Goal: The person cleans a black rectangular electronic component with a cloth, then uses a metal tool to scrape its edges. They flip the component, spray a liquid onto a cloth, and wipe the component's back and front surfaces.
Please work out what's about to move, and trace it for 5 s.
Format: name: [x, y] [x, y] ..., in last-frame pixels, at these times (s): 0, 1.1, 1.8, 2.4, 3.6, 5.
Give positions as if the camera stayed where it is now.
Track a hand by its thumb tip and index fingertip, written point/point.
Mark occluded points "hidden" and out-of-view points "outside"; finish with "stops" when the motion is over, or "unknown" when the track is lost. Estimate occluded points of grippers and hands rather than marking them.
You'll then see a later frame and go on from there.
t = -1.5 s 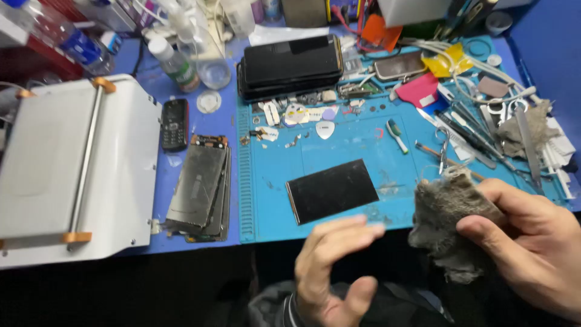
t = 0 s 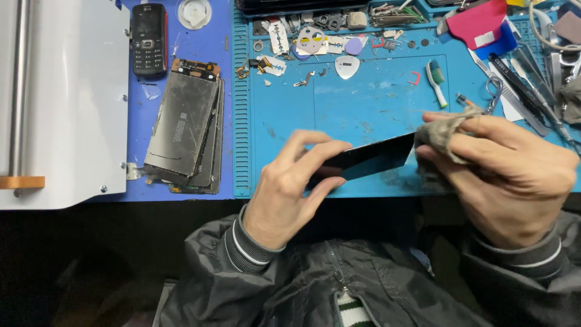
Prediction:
black rectangular display panel: [365, 159] [334, 122] [338, 120] [341, 120] [325, 105] [342, 123]
grey cleaning cloth: [445, 145] [427, 164] [406, 160] [403, 144] [401, 133] [405, 131]
left hand: [336, 183]/[346, 147] [353, 112]/[343, 102] [360, 108]/[358, 99] [363, 112]/[359, 108] [349, 93]/[339, 78] [370, 116]/[362, 96]
right hand: [420, 156]/[431, 136] [422, 172]/[432, 159] [413, 175]/[405, 149] [406, 164]/[399, 137] [408, 148]/[402, 123] [413, 144]/[407, 128]

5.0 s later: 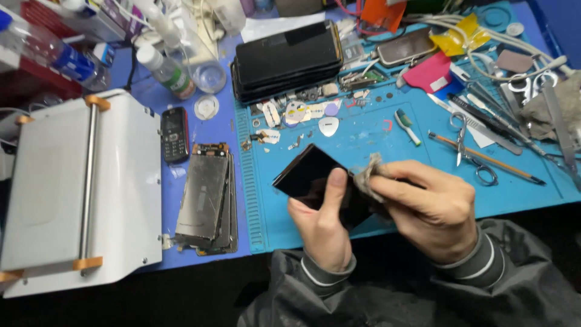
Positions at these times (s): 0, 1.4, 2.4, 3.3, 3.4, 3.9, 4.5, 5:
grey cleaning cloth: [370, 183] [373, 179] [371, 181] [371, 176] [368, 179] [389, 189] [379, 187] [366, 177]
left hand: [340, 176]/[331, 162] [350, 178]/[339, 168] [327, 168]/[322, 174] [350, 176]/[348, 174] [338, 173]/[331, 169] [324, 169]/[332, 160] [323, 165]/[318, 172] [318, 166]/[310, 176]
right hand: [381, 193]/[369, 181] [386, 193]/[370, 170] [381, 194]/[368, 176] [379, 187]/[368, 168] [381, 192]/[365, 173] [371, 202]/[382, 184] [389, 197]/[376, 178] [378, 193]/[363, 172]

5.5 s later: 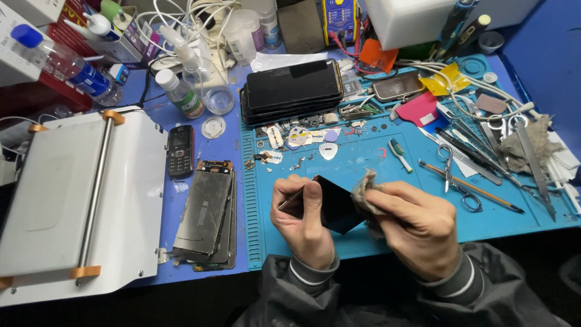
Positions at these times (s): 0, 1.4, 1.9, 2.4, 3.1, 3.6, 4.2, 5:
black rectangular display panel: [327, 203] [323, 208] [326, 213] [329, 212] [326, 213] [327, 211] [325, 209] [339, 191]
grey cleaning cloth: [368, 198] [362, 203] [344, 193] [358, 197] [345, 195] [352, 197] [397, 215] [404, 223]
left hand: [318, 183]/[310, 194] [314, 190]/[307, 199] [327, 199]/[313, 204] [327, 197]/[314, 206] [317, 194]/[308, 206] [313, 193]/[307, 206] [276, 187]/[288, 190] [338, 195]/[304, 150]
right hand: [376, 213]/[364, 194] [372, 216]/[361, 201] [355, 208]/[344, 194] [368, 215]/[358, 200] [353, 213]/[345, 196] [359, 212]/[350, 198] [389, 233]/[389, 208] [383, 235]/[402, 223]

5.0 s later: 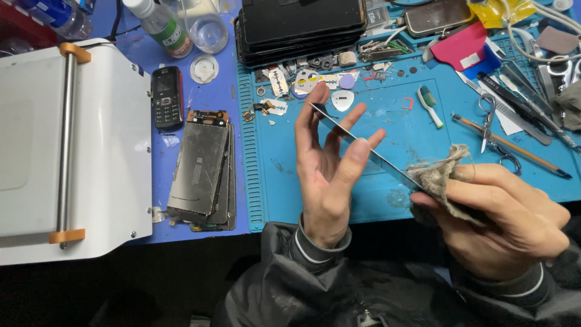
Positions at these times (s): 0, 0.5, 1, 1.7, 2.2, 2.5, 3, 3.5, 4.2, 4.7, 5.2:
black rectangular display panel: [365, 146] [368, 146] [395, 167] [388, 158] [387, 158] [384, 157] [384, 170] [381, 165] [370, 161] stops
grey cleaning cloth: [440, 186] [438, 183] [470, 174] outside outside stops
metal scraping tool: hidden hidden outside outside outside outside [566, 111] [522, 132] [438, 171] [434, 171] [491, 118]
left hand: [365, 150]/[323, 91] [405, 178]/[328, 90] [392, 160]/[362, 122] [386, 158]/[390, 148] [389, 157]/[386, 151] [393, 164]/[390, 147] [391, 170]/[387, 157] [386, 165]/[384, 151] [377, 163]/[372, 150] [377, 164]/[372, 152] [372, 164]/[368, 151]
right hand: [411, 197]/[438, 186] [413, 195]/[435, 186] [441, 201]/[462, 171] outside outside outside [579, 136]/outside outside [470, 202]/[436, 208] [467, 205]/[435, 209] [501, 141]/[497, 136]

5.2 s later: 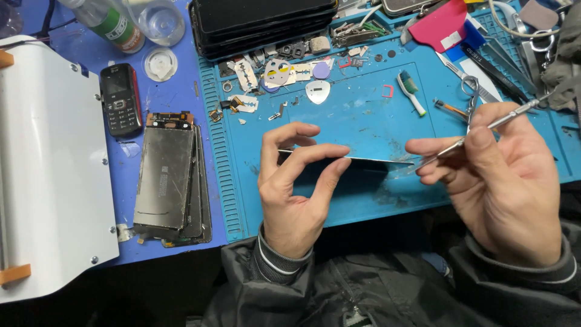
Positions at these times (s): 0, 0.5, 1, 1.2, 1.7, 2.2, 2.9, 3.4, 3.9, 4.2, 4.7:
black rectangular display panel: [350, 163] [349, 172] [352, 171] [351, 172] [338, 161] [356, 175] [365, 179] [365, 179] [365, 180] [364, 179] [368, 181]
metal scraping tool: [486, 130] [439, 141] [365, 163] [371, 155] [390, 146] [390, 161] [375, 161] [353, 171] [374, 174] [374, 176] [521, 166]
left hand: [349, 166]/[344, 154] [357, 173]/[348, 160] [352, 172]/[345, 166] [349, 172]/[347, 163] [338, 162]/[331, 154] [363, 183]/[352, 167] [364, 178]/[366, 171] stops
right hand: [485, 133]/[480, 126] [459, 149]/[478, 130] [429, 155]/[460, 138] [425, 157]/[457, 139] [464, 127]/[458, 118] [439, 148]/[466, 131] [447, 153]/[463, 131] [425, 161]/[453, 140] [438, 157]/[458, 135] [438, 155]/[456, 134] [411, 169]/[435, 157]

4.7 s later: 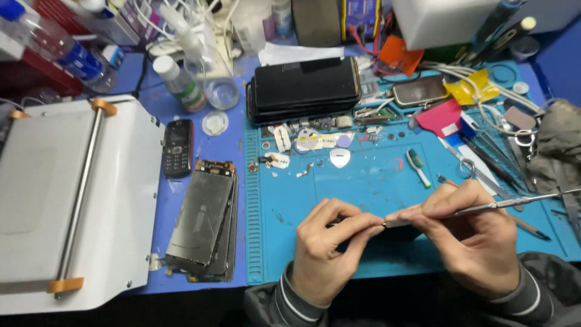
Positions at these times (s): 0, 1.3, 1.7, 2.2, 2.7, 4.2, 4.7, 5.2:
metal scraping tool: [481, 208] [467, 207] [474, 209] [463, 210] [470, 212] [463, 205] [461, 208] [456, 208]
left hand: [379, 228]/[381, 223] [374, 223]/[374, 217] [373, 221]/[373, 214] stops
right hand: [419, 225]/[439, 216] [423, 215]/[446, 204] [435, 212]/[461, 202] [425, 214]/[451, 203] [435, 216]/[460, 207] [423, 211]/[447, 201] [421, 213]/[445, 202] [417, 216]/[440, 203]

